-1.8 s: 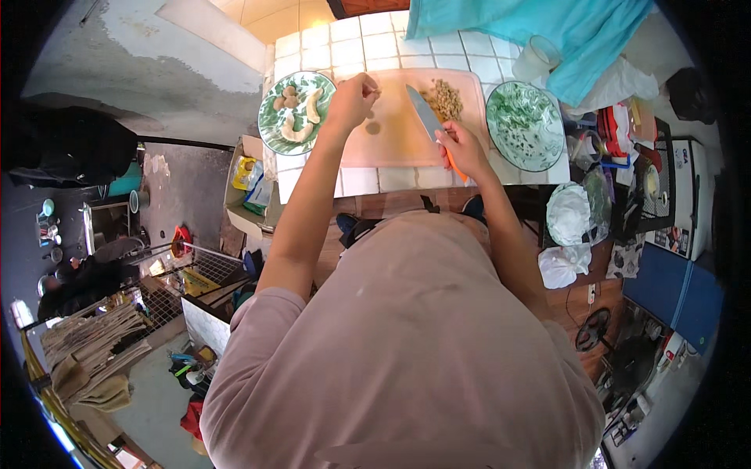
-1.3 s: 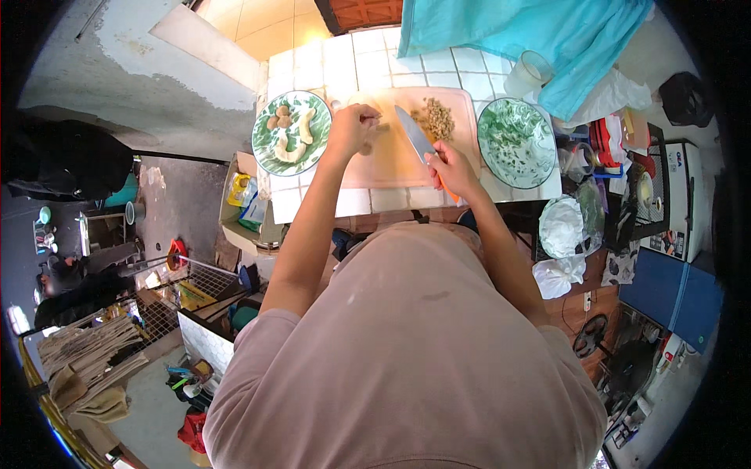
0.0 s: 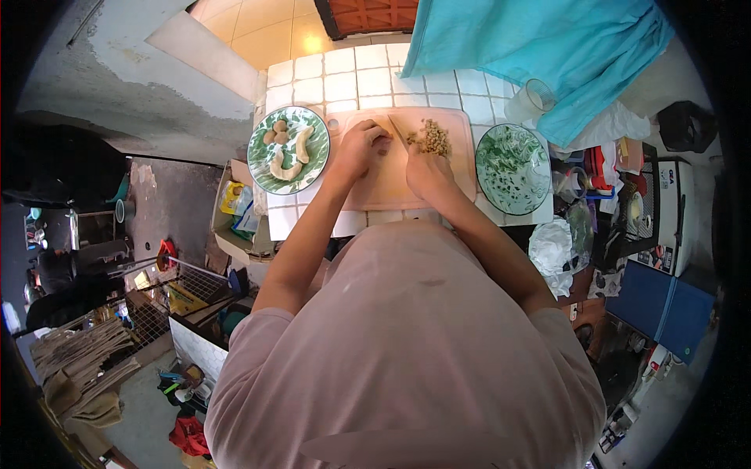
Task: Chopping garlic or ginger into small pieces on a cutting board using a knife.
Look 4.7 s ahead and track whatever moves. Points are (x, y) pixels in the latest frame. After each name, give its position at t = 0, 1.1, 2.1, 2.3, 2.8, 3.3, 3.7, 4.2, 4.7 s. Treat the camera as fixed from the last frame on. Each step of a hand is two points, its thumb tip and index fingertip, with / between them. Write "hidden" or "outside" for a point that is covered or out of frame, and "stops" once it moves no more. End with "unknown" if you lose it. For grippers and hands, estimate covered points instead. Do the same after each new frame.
kitchen knife with orange handle: (402, 140) (394, 141) (394, 144) (393, 142) (394, 142) (395, 146) (425, 155) (409, 155) (410, 147)
left hand: (384, 140)/(386, 135) (379, 141)/(385, 137) (382, 141)/(383, 138) (381, 140)/(382, 137) (380, 138)/(380, 135) (380, 139)/(381, 135) (385, 139)/(390, 135) (382, 159)/(382, 151) (390, 148)/(392, 143)
right hand: (415, 161)/(417, 154) (407, 164)/(411, 157) (405, 164)/(408, 158) (405, 162)/(409, 159) (409, 159)/(411, 157) (408, 159)/(411, 160) (431, 173)/(438, 171) (418, 169)/(424, 166) (422, 166)/(426, 163)

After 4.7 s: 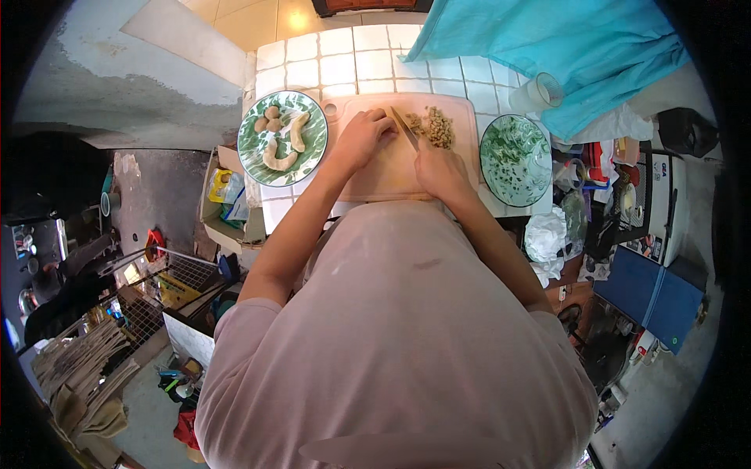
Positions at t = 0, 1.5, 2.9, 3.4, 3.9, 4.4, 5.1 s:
kitchen knife with orange handle: (411, 135) (405, 134) (398, 141) (438, 144) (418, 133) (416, 151) (418, 156)
left hand: (390, 136)/(392, 130) (385, 138)/(388, 134) (383, 134)/(385, 129) (394, 121)/(392, 116) (350, 141)/(352, 129) (360, 140)/(355, 133) (376, 123)/(374, 115)
right hand: (423, 154)/(427, 151) (418, 154)/(419, 151) (413, 155)/(415, 153) (442, 167)/(447, 160) (424, 152)/(430, 146) (427, 168)/(429, 164) (413, 173)/(415, 173)

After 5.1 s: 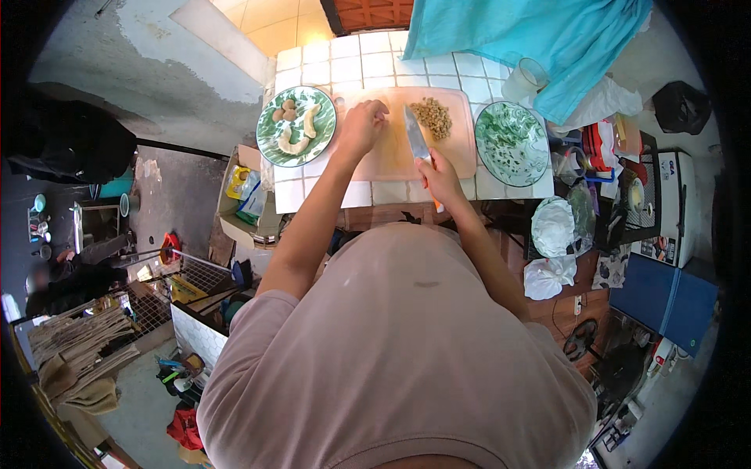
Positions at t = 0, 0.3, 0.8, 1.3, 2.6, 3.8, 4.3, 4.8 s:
kitchen knife with orange handle: (419, 144) (419, 143) (408, 125) (405, 121) (404, 122) (403, 123) (397, 124) (425, 127)
round brown ginger slice: (383, 120) (387, 127) (387, 123) (389, 121) (387, 120) (383, 119) (384, 117) (399, 118)
left hand: (380, 117)/(378, 110) (375, 124)/(376, 112) (390, 125)/(391, 118) (391, 126)/(390, 118) (387, 121)/(391, 117) (382, 119)/(380, 117) (382, 122)/(385, 119) (391, 120)/(398, 115)
right hand: (415, 159)/(417, 162) (419, 159)/(422, 158) (411, 141)/(419, 138) (415, 138)/(421, 136) (418, 136)/(423, 135) (417, 139)/(420, 138) (413, 137)/(414, 135) (435, 144)/(442, 144)

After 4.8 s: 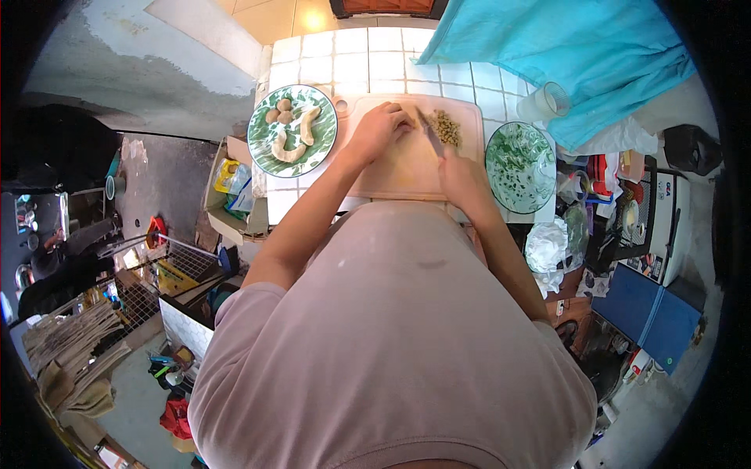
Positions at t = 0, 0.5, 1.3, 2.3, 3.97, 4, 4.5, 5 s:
kitchen knife with orange handle: (434, 141) (419, 139) (428, 146) (412, 132) (435, 159) (435, 158) (421, 135) (415, 133)
round brown ginger slice: hidden hidden (384, 126) (395, 129) (401, 127) stops
left hand: (397, 128)/(406, 123) (364, 145)/(368, 138) (381, 132)/(384, 122) (397, 133)/(392, 128) (395, 128)/(398, 120) (396, 128)/(399, 121) (403, 131)/(405, 125) (402, 131)/(405, 123)
right hand: (443, 161)/(449, 159) (426, 158)/(433, 156) (433, 165)/(440, 164) (416, 152)/(424, 149) (443, 172)/(448, 174) (444, 172)/(449, 173) (433, 153)/(439, 152) (429, 153)/(432, 155)

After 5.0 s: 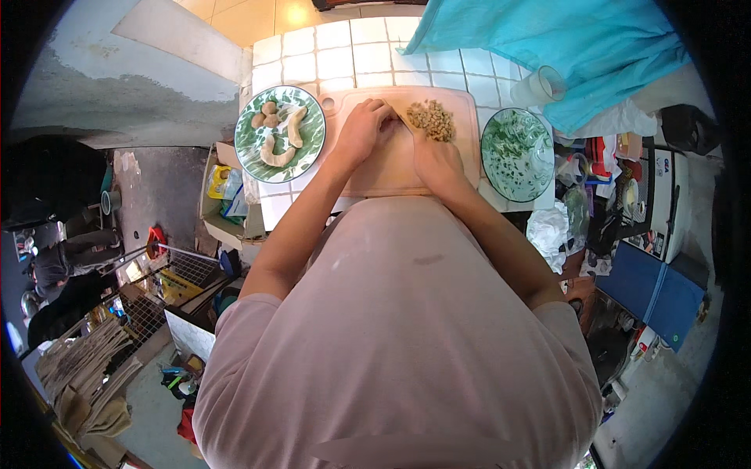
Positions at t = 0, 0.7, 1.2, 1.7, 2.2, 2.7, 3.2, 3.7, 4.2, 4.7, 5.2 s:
kitchen knife with orange handle: (406, 125) (403, 125) (401, 127) (404, 138) (417, 132) (417, 130) (407, 126) (402, 125) (401, 124) (421, 148) (406, 126)
round brown ginger slice: (391, 120) (388, 121) (388, 122) (372, 126) (384, 118) (384, 122) (387, 118) (386, 117) (385, 117) hidden hidden
left hand: (392, 124)/(395, 116) (391, 123)/(393, 117) (389, 124)/(392, 119) (369, 126)/(370, 120) (386, 125)/(385, 118) (382, 128)/(382, 118) (388, 119)/(388, 113) (386, 122)/(389, 115) (384, 120)/(386, 114) (383, 122)/(386, 114) (359, 147)/(357, 128)
right hand: (422, 145)/(425, 147) (420, 138)/(422, 138) (415, 145)/(418, 147) (417, 155)/(423, 152) (429, 152)/(435, 152) (426, 148)/(432, 150) (421, 141)/(425, 142) (418, 142)/(420, 140) (415, 142)/(418, 141) (435, 168)/(439, 165) (412, 139)/(418, 138)

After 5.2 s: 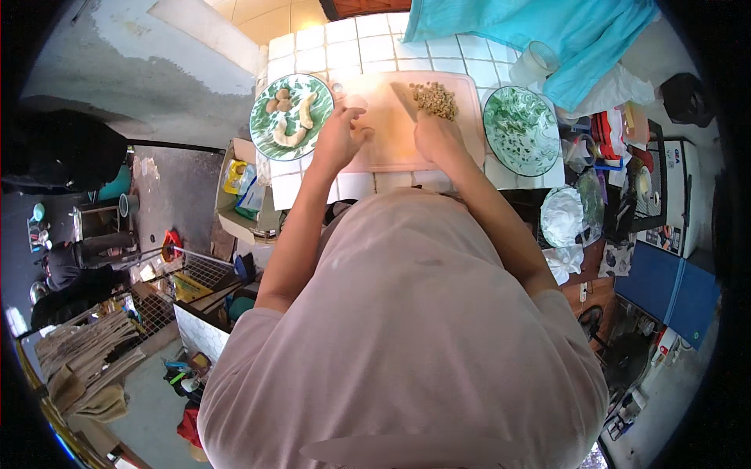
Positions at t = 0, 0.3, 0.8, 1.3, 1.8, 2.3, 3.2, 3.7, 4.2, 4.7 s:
kitchen knife with orange handle: (410, 109) (410, 121) (427, 125) (438, 131) (402, 116) (396, 112) (396, 113) (393, 109) (393, 116) (390, 116)
round brown ginger slice: hidden (362, 130) (368, 118) (384, 115) (376, 116) (383, 112) (383, 114) (382, 116) stops
left hand: (365, 129)/(362, 111) (368, 131)/(362, 122) (370, 119)/(368, 112) (370, 124)/(368, 109) (379, 116)/(377, 107) (385, 114)/(377, 102) (385, 115)/(386, 108) (379, 113)/(384, 104) stops
right hand: (416, 121)/(423, 121) (420, 133)/(425, 133) (431, 142)/(435, 145) (438, 147)/(439, 149) (410, 133)/(415, 126) (410, 132)/(412, 125) (403, 134)/(408, 129) (393, 125)/(400, 123) (400, 136)/(405, 132) (396, 133)/(400, 128)

